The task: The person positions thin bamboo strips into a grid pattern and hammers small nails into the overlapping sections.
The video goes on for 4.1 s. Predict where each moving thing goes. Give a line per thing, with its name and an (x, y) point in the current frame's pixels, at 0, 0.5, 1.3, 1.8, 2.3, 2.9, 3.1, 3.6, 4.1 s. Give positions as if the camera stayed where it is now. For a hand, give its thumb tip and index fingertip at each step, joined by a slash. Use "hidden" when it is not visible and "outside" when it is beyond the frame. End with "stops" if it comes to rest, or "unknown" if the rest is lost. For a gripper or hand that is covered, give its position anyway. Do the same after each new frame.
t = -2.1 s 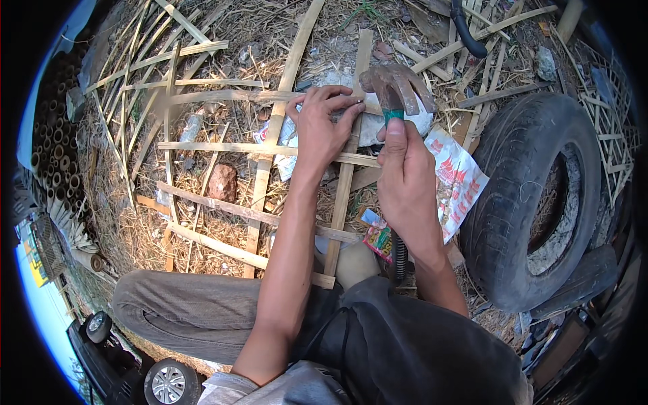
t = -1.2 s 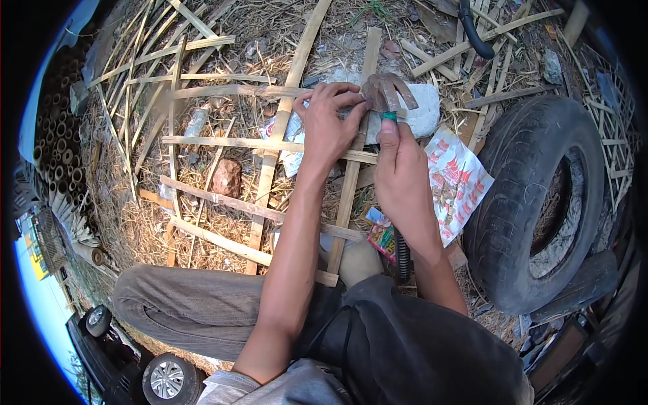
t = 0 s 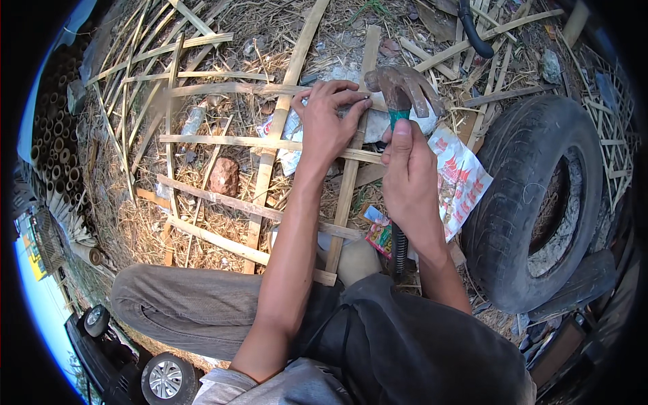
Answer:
claw hammer with green and black handle: (399, 115) (393, 114) (401, 118) (396, 115) (406, 114) (417, 111) (401, 117) (402, 112) (407, 111)
right hand: (399, 122)/(387, 137) (397, 118)/(387, 133) (399, 124)/(386, 141) (398, 120)/(392, 136) (405, 121)/(398, 142) (418, 117)/(397, 141) (399, 122)/(389, 147) stops

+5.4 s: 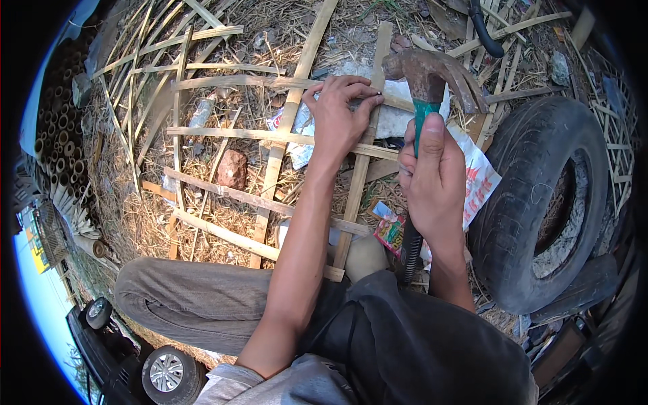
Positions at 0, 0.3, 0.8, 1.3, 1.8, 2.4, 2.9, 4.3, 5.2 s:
claw hammer with green and black handle: (426, 110) (411, 118) (400, 112) (411, 110) (426, 121) (441, 130) (435, 134) (400, 139) (375, 137)
left hand: (378, 101)/(374, 95) (381, 103)/(376, 97) (375, 100)/(372, 93) (382, 101)/(376, 96) (382, 101)/(376, 95) (380, 101)/(373, 96) (381, 101)/(374, 95) (377, 100)/(369, 92) (363, 96)/(357, 92)
right hand: (427, 117)/(399, 143) (410, 123)/(391, 145) (404, 117)/(392, 142) (412, 114)/(399, 139) (414, 115)/(399, 116) (409, 152)/(402, 150) (426, 155)/(414, 198) (406, 159)/(393, 198) (391, 158)/(376, 186)

